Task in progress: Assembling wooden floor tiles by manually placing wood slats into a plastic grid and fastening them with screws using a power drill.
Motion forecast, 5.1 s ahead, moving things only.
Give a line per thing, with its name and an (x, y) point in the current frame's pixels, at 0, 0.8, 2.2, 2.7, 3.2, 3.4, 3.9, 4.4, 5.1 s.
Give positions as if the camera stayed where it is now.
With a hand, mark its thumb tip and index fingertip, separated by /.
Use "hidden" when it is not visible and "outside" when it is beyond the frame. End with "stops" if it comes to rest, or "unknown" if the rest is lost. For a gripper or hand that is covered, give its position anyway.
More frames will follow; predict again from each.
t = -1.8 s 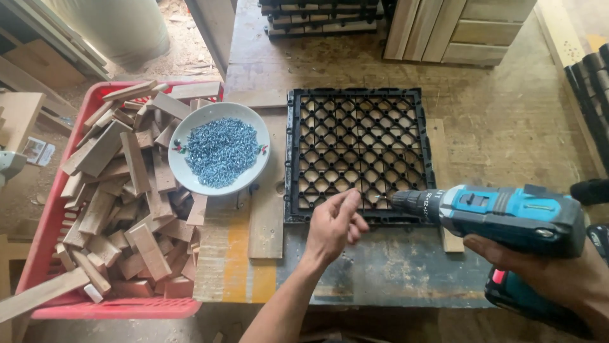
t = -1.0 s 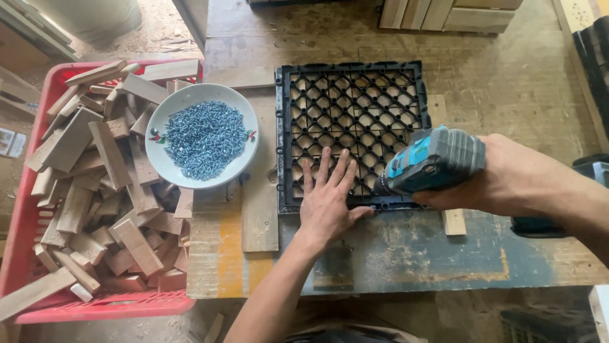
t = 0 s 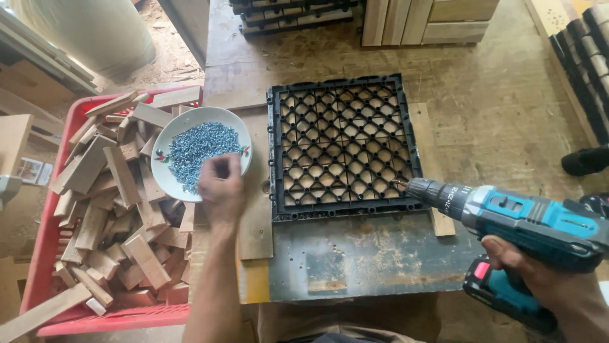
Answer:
blue and black cordless drill: (521, 221) (518, 261) (425, 170) (538, 241) (551, 266) (553, 267) (536, 183) (487, 144) (496, 167)
small metal screw: hidden hidden hidden hidden (408, 215) (412, 214) (418, 182) hidden hidden
left hand: (243, 157)/(239, 162) (382, 188)/(390, 193) (224, 169)/(220, 170) (368, 189)/(369, 182) (403, 211)/(403, 209) (407, 211)/(408, 211) (415, 203)/(389, 163) (418, 208)/(385, 161) (225, 160)/(220, 160)
right hand: (482, 236)/(499, 244) (485, 269)/(482, 267) (423, 209)/(416, 176) (496, 256)/(514, 230) (512, 274)/(524, 268) (521, 274)/(526, 255) (500, 208)/(525, 220) (461, 175)/(472, 164) (485, 199)/(468, 166)

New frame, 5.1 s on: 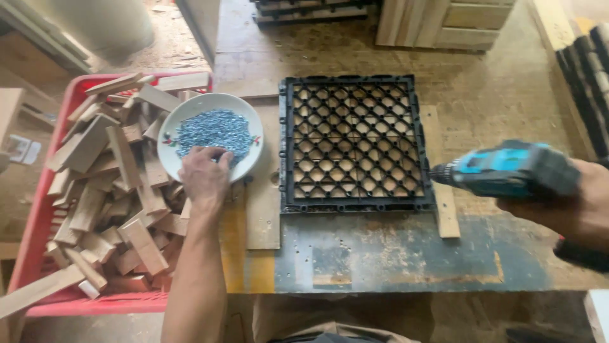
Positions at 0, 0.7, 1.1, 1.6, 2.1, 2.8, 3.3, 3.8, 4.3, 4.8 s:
blue and black cordless drill: (509, 172) (453, 192) (435, 188) (328, 43) (298, 31) (312, 64) (379, 140) (386, 134) (336, 82) (295, 75)
small metal screw: hidden (322, 152) (324, 153) (273, 90) hidden hidden hidden hidden hidden hidden
small metal screw: hidden hidden hidden hidden hidden hidden (278, 124) (288, 135) (277, 125) hidden
left hand: (232, 151)/(226, 150) (311, 149)/(320, 151) (311, 147)/(326, 150) (332, 141)/(305, 121) (315, 136)/(297, 119) (208, 139)/(206, 134) (269, 122)/(276, 127) (282, 140)/(299, 145) (279, 172)/(287, 164) (280, 171)/(286, 168)
right hand: (496, 203)/(480, 171) (422, 233)/(429, 204) (424, 197)/(415, 155) (332, 86)/(338, 82) (312, 72)/(311, 59) (316, 95)/(320, 70) (349, 166)/(365, 161) (371, 165)/(375, 120) (337, 121)/(343, 115) (310, 110)/(308, 98)

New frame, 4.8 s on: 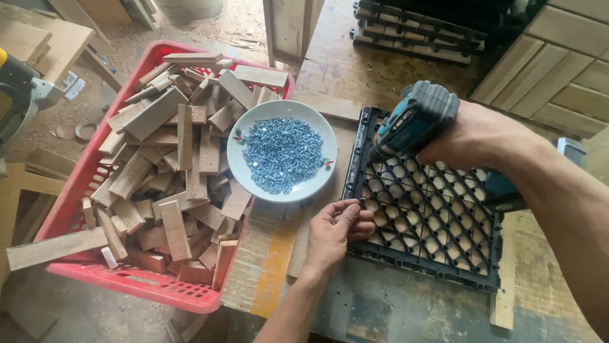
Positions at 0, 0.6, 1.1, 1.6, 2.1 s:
blue and black cordless drill: (417, 121) (512, 213) (511, 259) (505, 265) (496, 287)
small metal screw: hidden hidden (379, 204) (366, 200) (371, 203)
left hand: (356, 207)/(361, 204) (358, 197)/(364, 195) (372, 202)/(378, 206) (356, 190)/(372, 191) (362, 197)/(376, 197)
right hand: (422, 162)/(421, 147) (470, 244)/(482, 214) (476, 286)/(481, 228) (474, 288)/(470, 225) (471, 297)/(471, 234)

